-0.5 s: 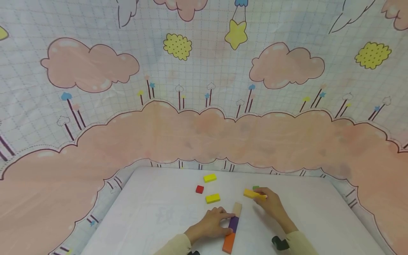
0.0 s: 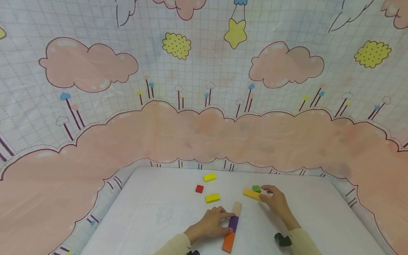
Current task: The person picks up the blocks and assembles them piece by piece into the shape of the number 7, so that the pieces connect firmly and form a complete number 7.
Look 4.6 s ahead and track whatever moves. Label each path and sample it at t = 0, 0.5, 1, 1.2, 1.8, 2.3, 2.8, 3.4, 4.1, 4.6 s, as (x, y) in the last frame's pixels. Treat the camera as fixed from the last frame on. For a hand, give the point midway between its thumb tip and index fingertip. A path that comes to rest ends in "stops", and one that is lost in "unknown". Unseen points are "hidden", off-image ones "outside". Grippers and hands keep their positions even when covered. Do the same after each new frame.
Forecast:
right hand: (257, 192) (258, 196) (259, 199) (259, 198) (260, 197) (260, 192) (259, 189) (258, 187) (259, 186) (258, 184)

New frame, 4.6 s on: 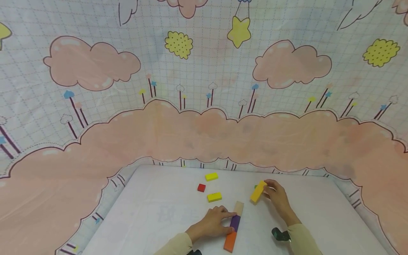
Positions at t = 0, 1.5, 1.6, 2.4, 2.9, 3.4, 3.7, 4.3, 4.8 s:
long orange-yellow block: (258, 192) (247, 192) (247, 192) (244, 192) stops
right hand: (260, 184) (248, 183) (247, 183) (244, 183) (243, 186) stops

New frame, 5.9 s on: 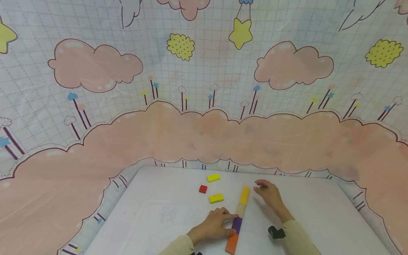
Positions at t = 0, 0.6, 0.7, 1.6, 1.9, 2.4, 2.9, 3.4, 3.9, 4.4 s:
small green cube: (263, 188) (263, 188) (263, 188) (263, 188) (263, 187) (263, 187) (264, 187) (263, 183) (259, 183) (255, 182)
right hand: (251, 185) (258, 183) (259, 183) (263, 186) (262, 187) (262, 189) (263, 187) (262, 185) (258, 184) (254, 183)

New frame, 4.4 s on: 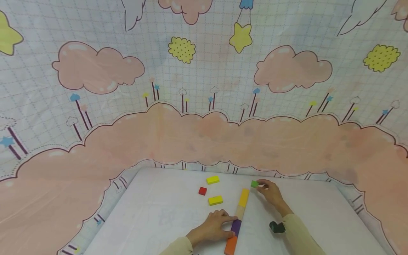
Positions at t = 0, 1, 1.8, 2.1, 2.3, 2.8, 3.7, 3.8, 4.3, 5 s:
small green cube: (254, 184) (249, 185) (247, 185) stops
right hand: (253, 185) (247, 184) (245, 185) (245, 186) (245, 186) (245, 185) (244, 185) (245, 185) (245, 187) (244, 189)

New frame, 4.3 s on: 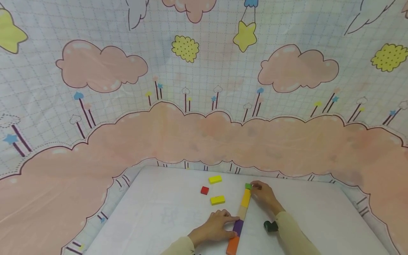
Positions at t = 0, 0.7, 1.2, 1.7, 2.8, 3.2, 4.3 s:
left hand: (234, 226) (235, 226) (234, 226) (234, 222) (213, 205) (208, 202) (210, 201)

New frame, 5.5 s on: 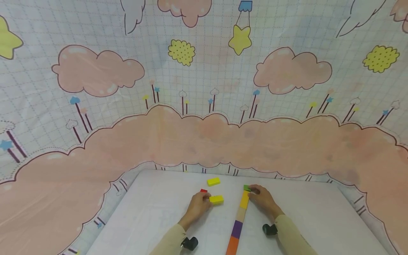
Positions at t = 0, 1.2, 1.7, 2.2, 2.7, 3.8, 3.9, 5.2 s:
short yellow block: (216, 200) (224, 186) (229, 185) (234, 187) (237, 187) stops
left hand: (207, 201) (215, 187) (220, 185) (225, 187) stops

